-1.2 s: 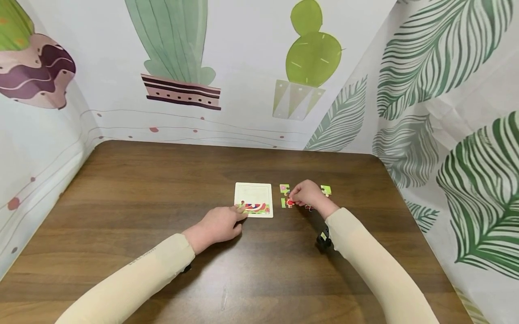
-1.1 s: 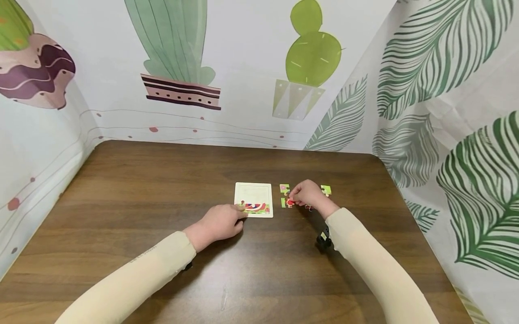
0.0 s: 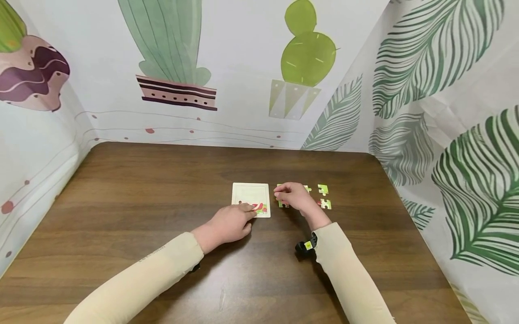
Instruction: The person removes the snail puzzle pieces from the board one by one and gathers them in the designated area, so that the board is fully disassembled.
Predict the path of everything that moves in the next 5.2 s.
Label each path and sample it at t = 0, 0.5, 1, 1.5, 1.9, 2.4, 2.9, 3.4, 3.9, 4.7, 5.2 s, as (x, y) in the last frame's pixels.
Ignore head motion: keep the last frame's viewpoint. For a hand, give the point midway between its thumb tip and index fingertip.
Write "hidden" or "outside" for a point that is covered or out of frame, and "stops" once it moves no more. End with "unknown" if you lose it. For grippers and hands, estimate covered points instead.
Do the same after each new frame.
pink and green corner puzzle piece: (263, 209) (263, 209) (263, 209) (263, 209) (263, 208) (262, 208) (263, 208) (262, 208) (263, 207) (277, 208) (293, 212)
right hand: (276, 194) (266, 195) (264, 195) (263, 196) (262, 196) (261, 200) (261, 201) (262, 201) (262, 200) (278, 201) (295, 205)

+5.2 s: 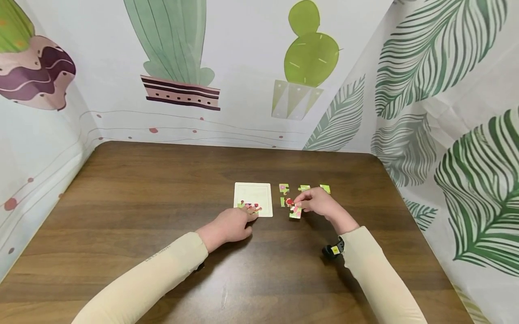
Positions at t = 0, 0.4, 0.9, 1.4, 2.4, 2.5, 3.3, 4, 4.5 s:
pink and green corner puzzle piece: (295, 212) (309, 215) (323, 219) (331, 223) stops
right hand: (297, 205) (310, 208) (324, 213) (332, 217) stops

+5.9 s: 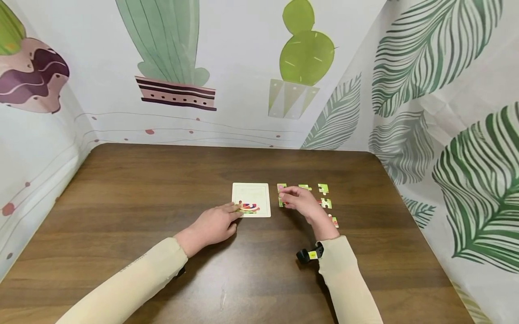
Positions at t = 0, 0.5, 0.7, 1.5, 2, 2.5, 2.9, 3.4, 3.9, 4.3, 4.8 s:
right hand: (281, 194) (268, 200) (266, 200) (261, 202) (258, 204) (256, 204) (255, 205) (255, 206) (258, 204) (258, 203) (263, 204)

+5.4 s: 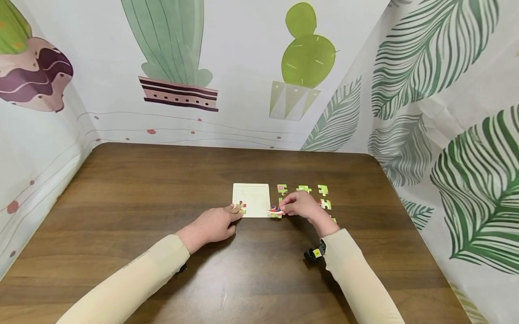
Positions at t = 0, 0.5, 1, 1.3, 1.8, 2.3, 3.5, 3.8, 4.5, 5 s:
striped snail shell edge puzzle piece: (277, 212) (295, 217) (308, 221) (310, 222) stops
right hand: (281, 209) (301, 215) (313, 219) (314, 220) (315, 218) (314, 216) (261, 200) (250, 201) (247, 202) (245, 203)

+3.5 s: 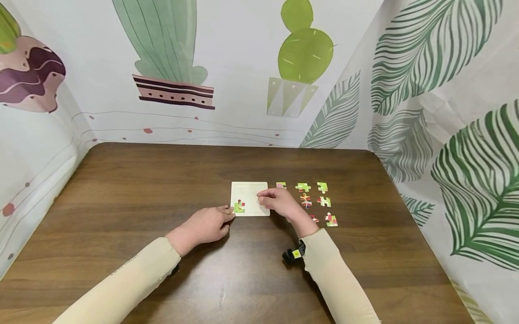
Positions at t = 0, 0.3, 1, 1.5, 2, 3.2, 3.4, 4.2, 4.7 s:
green corner puzzle piece: (239, 207) (239, 207) (239, 207) (239, 207) (239, 207) (251, 206) (257, 208) (276, 216) (284, 219)
right hand: (259, 198) (249, 199) (246, 201) (243, 201) (243, 203) (255, 201) (261, 202) (279, 211) (286, 214)

